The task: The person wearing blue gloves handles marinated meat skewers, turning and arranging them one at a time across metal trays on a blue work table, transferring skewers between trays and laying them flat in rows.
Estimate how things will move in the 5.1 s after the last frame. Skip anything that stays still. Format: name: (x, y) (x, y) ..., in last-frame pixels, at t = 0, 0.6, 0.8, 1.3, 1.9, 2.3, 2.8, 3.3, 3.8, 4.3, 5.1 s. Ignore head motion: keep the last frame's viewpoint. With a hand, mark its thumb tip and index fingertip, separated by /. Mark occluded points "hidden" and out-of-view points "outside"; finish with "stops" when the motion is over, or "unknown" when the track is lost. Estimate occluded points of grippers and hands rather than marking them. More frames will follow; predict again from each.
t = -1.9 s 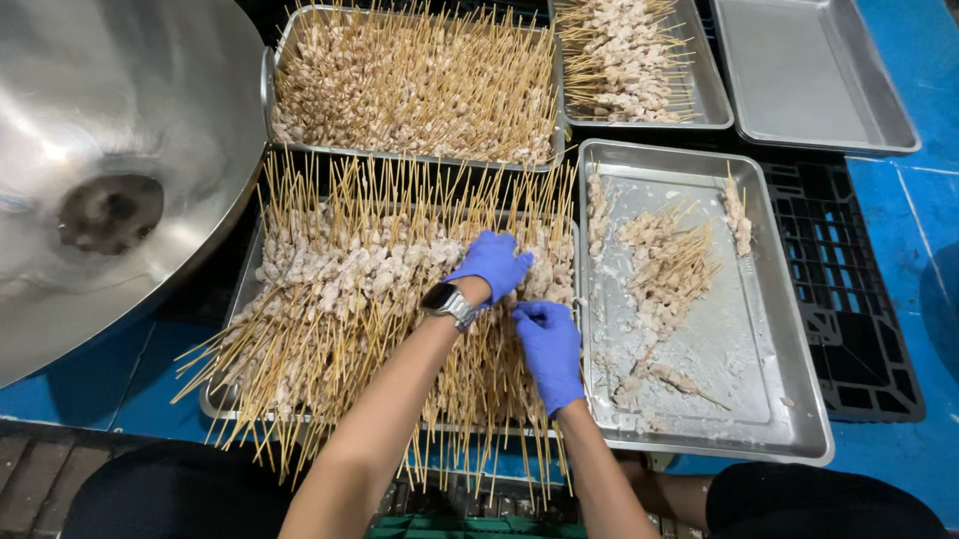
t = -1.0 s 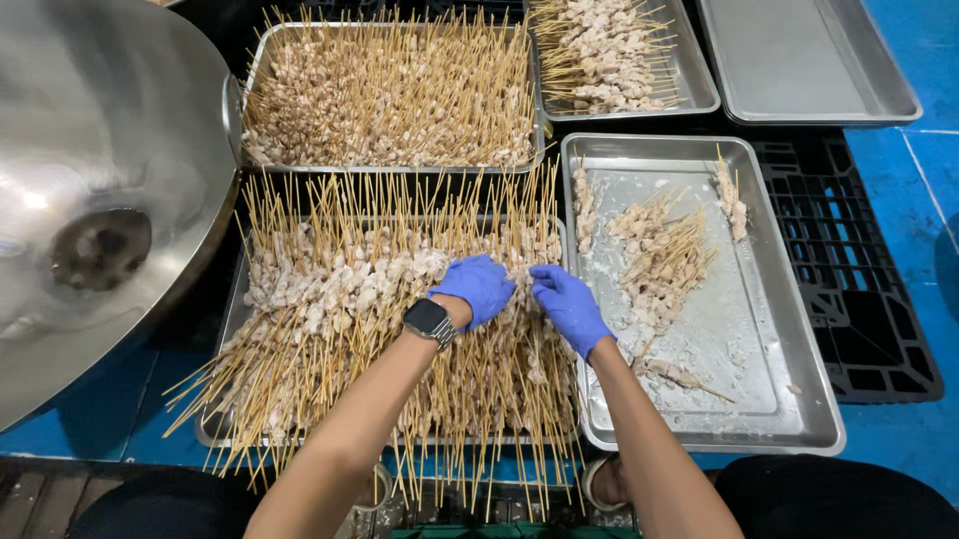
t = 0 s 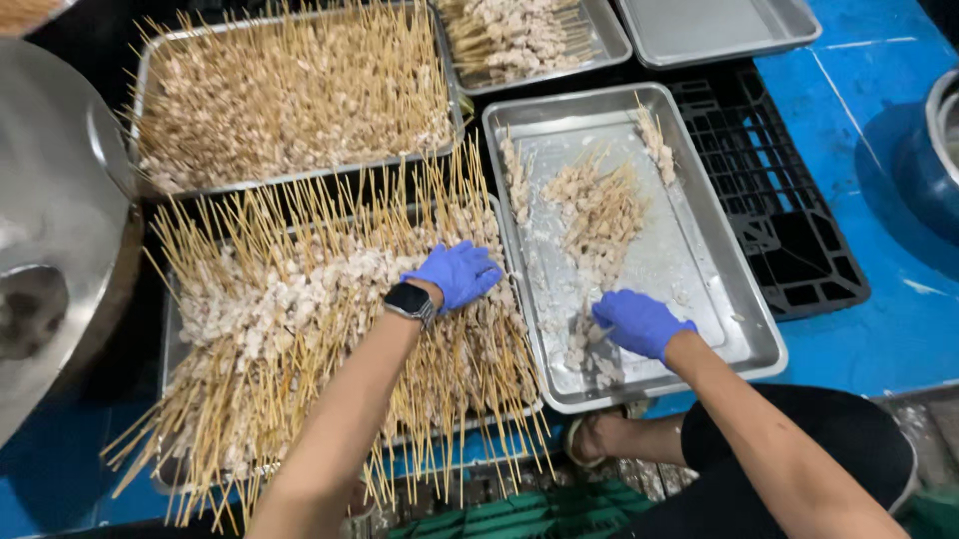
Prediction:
marinated meat skewer: (598, 331) (577, 319) (534, 268) (505, 279) (506, 272) hidden hidden hidden hidden hidden hidden
bunch of marinated meat skewers: (602, 222) (602, 222) (602, 222) (602, 222) (602, 222) (602, 222) (602, 222) (607, 216) (596, 220) (593, 240) (596, 271)
left hand: (497, 271)/(495, 259) (492, 262)/(488, 252) (503, 252)/(504, 241) (502, 266)/(503, 267) (502, 280)/(494, 276) (511, 274)/(507, 256) (550, 261)/(544, 245) (610, 260)/(570, 204) (599, 255)/(572, 239) (581, 232)/(581, 228) (568, 252)/(577, 244)
right hand: (608, 324)/(606, 314) (583, 328)/(591, 315) (532, 289)/(535, 290) (525, 270)/(527, 274) (523, 277)/(520, 271) (605, 207)/(618, 214) (615, 231)/(612, 238) (615, 266)/(616, 261) (605, 228)/(608, 216) (585, 231)/(598, 222) (581, 259)/(583, 250)

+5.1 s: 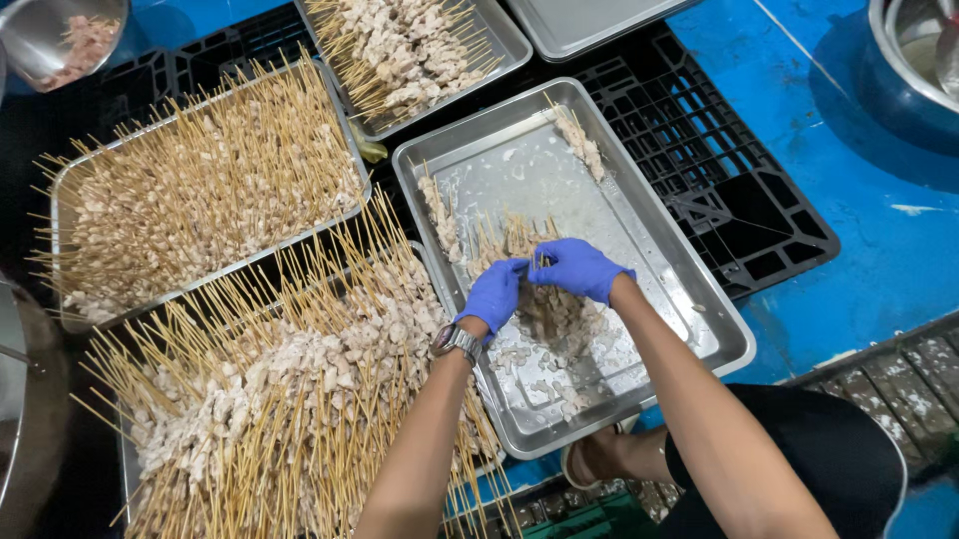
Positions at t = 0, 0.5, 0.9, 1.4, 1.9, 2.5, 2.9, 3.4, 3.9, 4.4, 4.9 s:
bunch of marinated meat skewers: (542, 292) (535, 341) (535, 331) (538, 331) (525, 338) (528, 339) (532, 329) (528, 335) (528, 340) (518, 343) (520, 347)
left hand: (521, 271)/(530, 259) (541, 332)/(540, 312) (523, 325)/(521, 301) (522, 328)/(518, 313) (519, 319)/(515, 307) (519, 314)/(517, 307) (507, 302)/(506, 296) (513, 308)/(509, 304) (510, 319)/(509, 307) (488, 305)/(491, 302) (502, 316)/(496, 306)
right hand: (531, 278)/(534, 266) (533, 322)/(524, 304) (554, 296)/(550, 290) (559, 278)/(562, 280) (523, 304)/(526, 296) (535, 299)/(540, 292) (552, 280)/(553, 279) (531, 290)/(538, 287) (515, 293)/(521, 287) (524, 293)/(527, 292) (513, 298)/(519, 296)

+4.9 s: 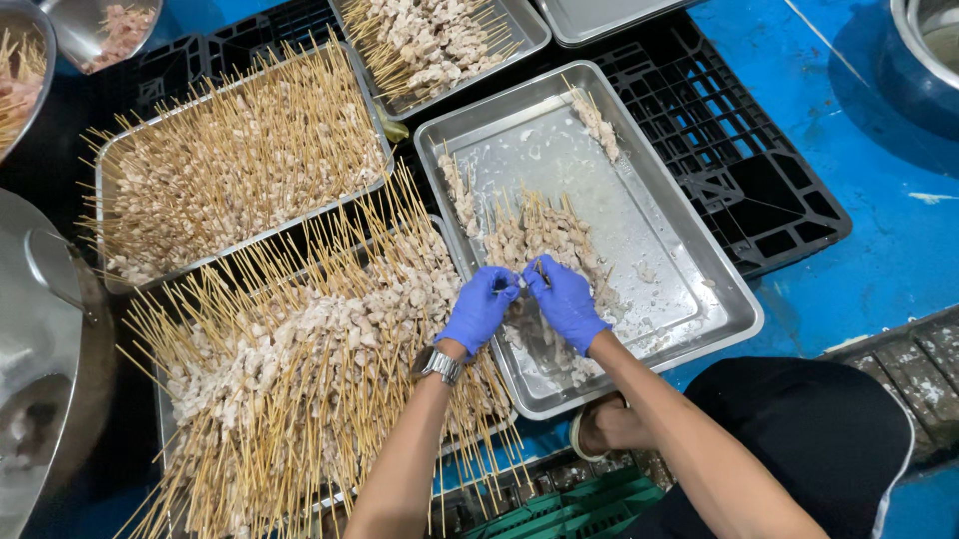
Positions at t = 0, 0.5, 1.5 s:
bunch of marinated meat skewers: (532, 314) (532, 319) (577, 290)
left hand: (514, 289)/(509, 281) (516, 293)/(512, 288) (252, 349)/(258, 342)
right hand: (526, 272)/(531, 271) (527, 276)/(530, 279) (580, 259)/(587, 254)

